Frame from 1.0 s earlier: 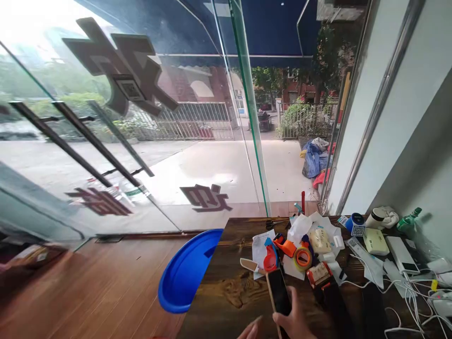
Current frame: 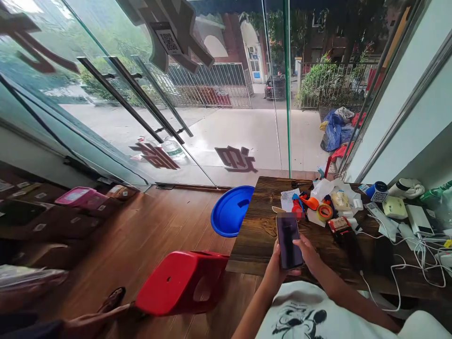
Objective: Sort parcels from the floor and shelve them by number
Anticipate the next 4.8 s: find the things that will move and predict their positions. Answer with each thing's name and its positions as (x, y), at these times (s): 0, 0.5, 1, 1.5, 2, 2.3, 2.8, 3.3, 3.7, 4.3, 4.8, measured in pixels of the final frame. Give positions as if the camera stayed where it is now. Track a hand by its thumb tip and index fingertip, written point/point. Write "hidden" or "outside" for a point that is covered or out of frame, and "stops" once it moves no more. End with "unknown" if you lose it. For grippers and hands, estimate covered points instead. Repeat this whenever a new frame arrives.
smartphone: (289, 242) (279, 251) (283, 260) (284, 263) (279, 257) (278, 255) (277, 253) (278, 254) (281, 257) (278, 255) (277, 252)
left hand: (281, 243)/(285, 234) (269, 254)/(279, 242) (276, 260)/(280, 244) (280, 266)/(280, 246) (275, 270)/(275, 244) (276, 281)/(270, 243) (275, 275)/(269, 242) (276, 279)/(272, 241) (275, 283)/(278, 242) (274, 278)/(275, 240) (274, 274)/(274, 240)
right hand: (291, 239)/(287, 237) (281, 261)/(280, 244) (291, 236)/(290, 235) (286, 236)/(291, 235) unknown

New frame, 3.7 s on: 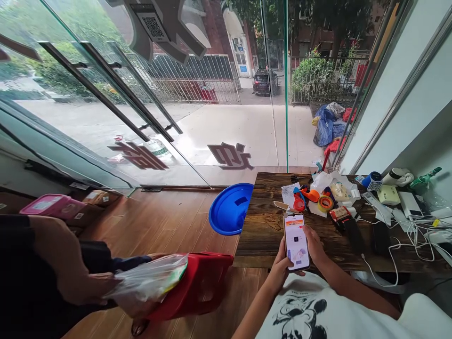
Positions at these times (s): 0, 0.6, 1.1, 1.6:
left hand: (291, 267)/(288, 231) (290, 263)/(285, 229) (289, 260)/(284, 229) (289, 258)/(283, 229)
right hand: (302, 225)/(296, 231) (302, 234)/(296, 234) (302, 248)/(304, 224) (298, 254)/(294, 229)

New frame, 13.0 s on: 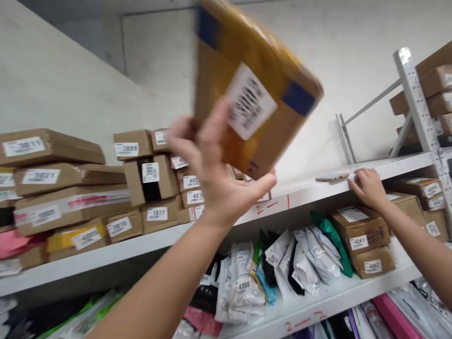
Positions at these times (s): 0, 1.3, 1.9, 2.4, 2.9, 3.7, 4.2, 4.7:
cardboard box with black tape, labeled 3003: (150, 179) (150, 179) (150, 179) (150, 179) (163, 179) (72, 167) (77, 160) (82, 154)
small cardboard box labeled 3009: (133, 144) (133, 144) (133, 144) (133, 144) (133, 144) (107, 130) (99, 209) (89, 220)

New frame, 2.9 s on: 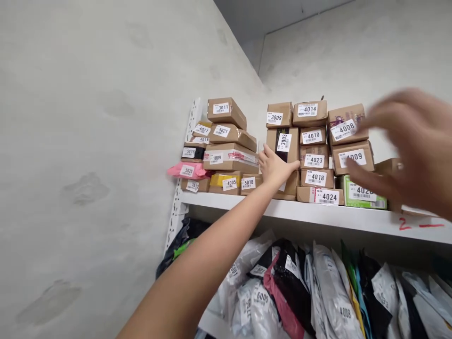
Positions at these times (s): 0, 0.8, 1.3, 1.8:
cardboard box with black tape, labeled 3003: (282, 149) (247, 121) (249, 117) (252, 113)
small cardboard box labeled 3009: (279, 115) (280, 90) (252, 157) (251, 163)
left hand: (297, 164)/(266, 143) (251, 153)/(211, 119) unknown

